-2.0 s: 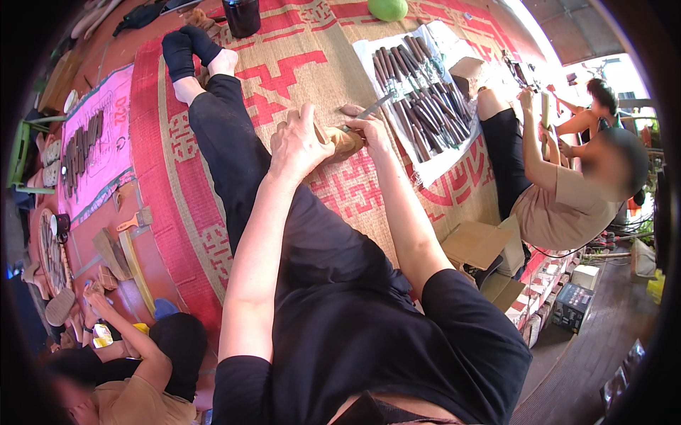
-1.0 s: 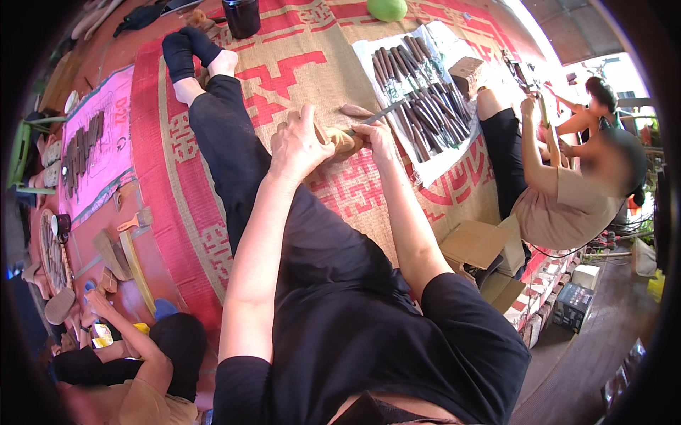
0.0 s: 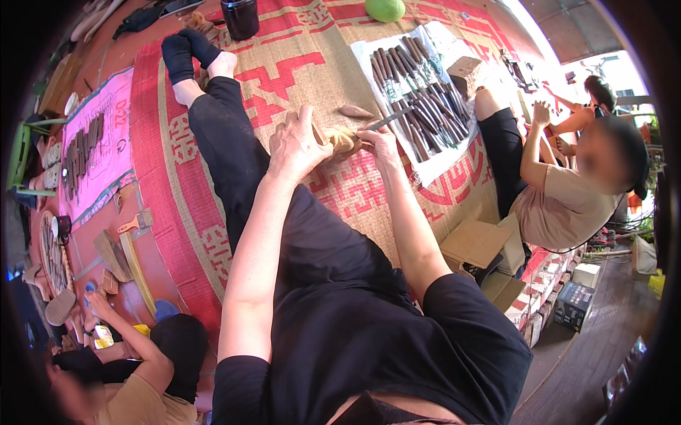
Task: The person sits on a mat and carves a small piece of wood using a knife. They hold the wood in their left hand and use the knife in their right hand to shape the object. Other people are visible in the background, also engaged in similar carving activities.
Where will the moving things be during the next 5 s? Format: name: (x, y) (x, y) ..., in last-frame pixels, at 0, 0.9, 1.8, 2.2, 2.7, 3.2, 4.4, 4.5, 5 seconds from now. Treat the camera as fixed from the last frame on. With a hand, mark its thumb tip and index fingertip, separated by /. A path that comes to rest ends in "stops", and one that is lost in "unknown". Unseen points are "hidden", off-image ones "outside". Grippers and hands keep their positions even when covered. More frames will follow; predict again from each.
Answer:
flat steel carving knife: (384, 121) (390, 139) (388, 143) (389, 143) (400, 145) (395, 146) (393, 137) (388, 135) (388, 132)
right hand: (362, 131)/(364, 127) (368, 136)/(370, 136) (370, 138)/(373, 140) (367, 139)/(368, 140) (377, 137)/(380, 141) (375, 137)/(377, 140) (372, 133)/(374, 134) (367, 133)/(369, 134) (368, 131)/(369, 132)

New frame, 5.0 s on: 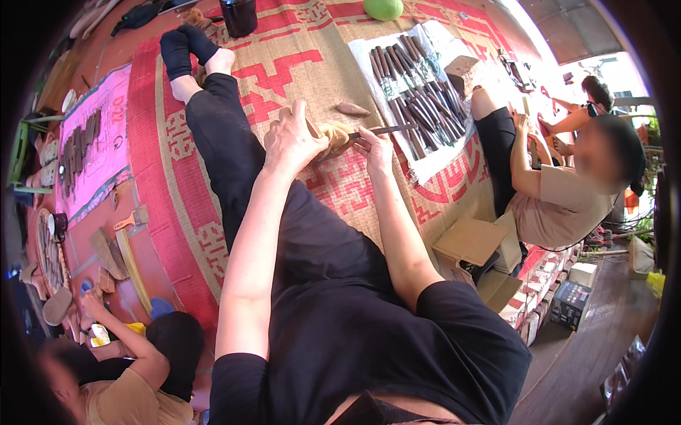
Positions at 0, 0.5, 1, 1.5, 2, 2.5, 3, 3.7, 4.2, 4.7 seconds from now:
flat steel carving knife: (384, 130) (384, 129) (393, 133) (398, 128) (393, 125) (387, 119) (379, 114) stops
right hand: (365, 129)/(366, 129) (367, 127)/(368, 129) (376, 128)/(377, 129) (376, 123)/(378, 124) (372, 122)/(373, 122) (366, 119)/(369, 120) (360, 119)/(361, 116) (360, 118)/(361, 115) (363, 118)/(365, 116) (358, 116)/(357, 109)

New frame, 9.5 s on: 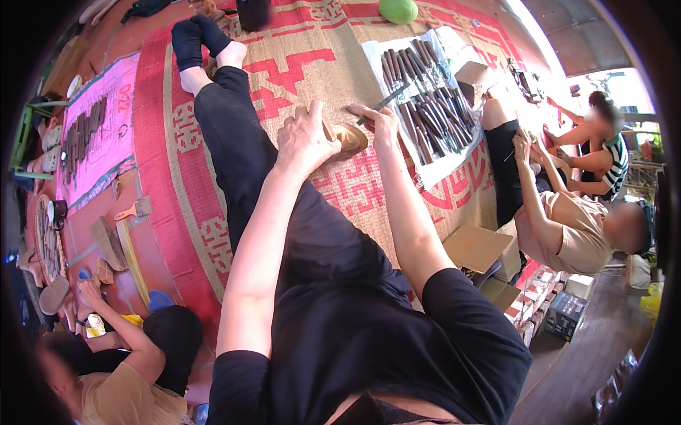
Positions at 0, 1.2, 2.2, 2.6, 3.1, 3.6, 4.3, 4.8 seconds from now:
flat steel carving knife: (384, 103) (389, 112) (385, 111) (379, 111) (380, 115) (382, 114) (388, 116) (400, 114)
right hand: (362, 111)/(363, 107) (374, 118)/(375, 117) (365, 117)/(366, 110) (362, 118)/(364, 112) (364, 120)/(366, 119) (365, 119)/(369, 120) (369, 120)/(371, 118) (376, 117)/(381, 119)

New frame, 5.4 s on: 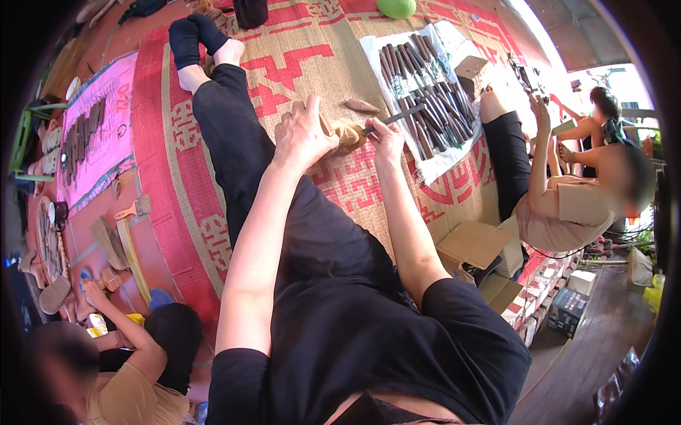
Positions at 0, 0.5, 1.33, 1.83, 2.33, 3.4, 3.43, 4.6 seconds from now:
flat steel carving knife: (394, 119) (404, 122) (396, 139) (397, 135) (400, 130) (400, 126) (406, 128) (398, 137)
right hand: (374, 119)/(378, 120) (384, 122)/(389, 125) (371, 136)/(375, 137) (376, 130)/(378, 132) (378, 127)/(376, 127) (380, 126)/(381, 127) (384, 126)/(385, 128) (379, 133)/(379, 133)

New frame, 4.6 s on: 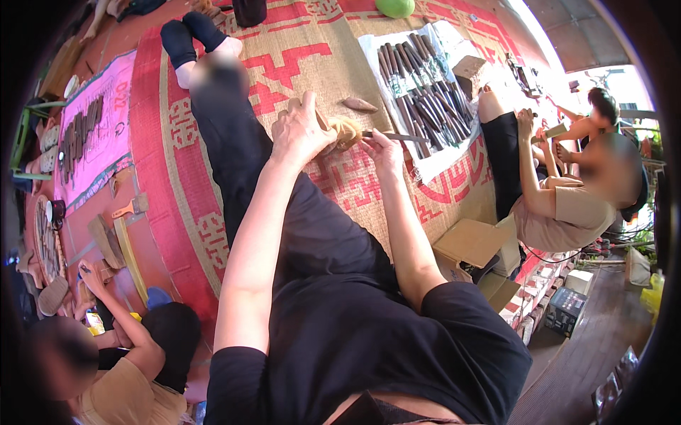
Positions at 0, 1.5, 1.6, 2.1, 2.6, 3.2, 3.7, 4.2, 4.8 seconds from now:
flat steel carving knife: (396, 136) (394, 127) (389, 125) (387, 124) (390, 121) (394, 118) (395, 114) (384, 110) (395, 110)
right hand: (377, 131)/(376, 132) (374, 125)/(374, 125) (370, 125)/(370, 125) (367, 123)/(368, 124) (370, 123)/(370, 119) (373, 118)/(374, 117) (372, 116)/(373, 114) (364, 115)/(364, 109) (373, 113)/(373, 111)

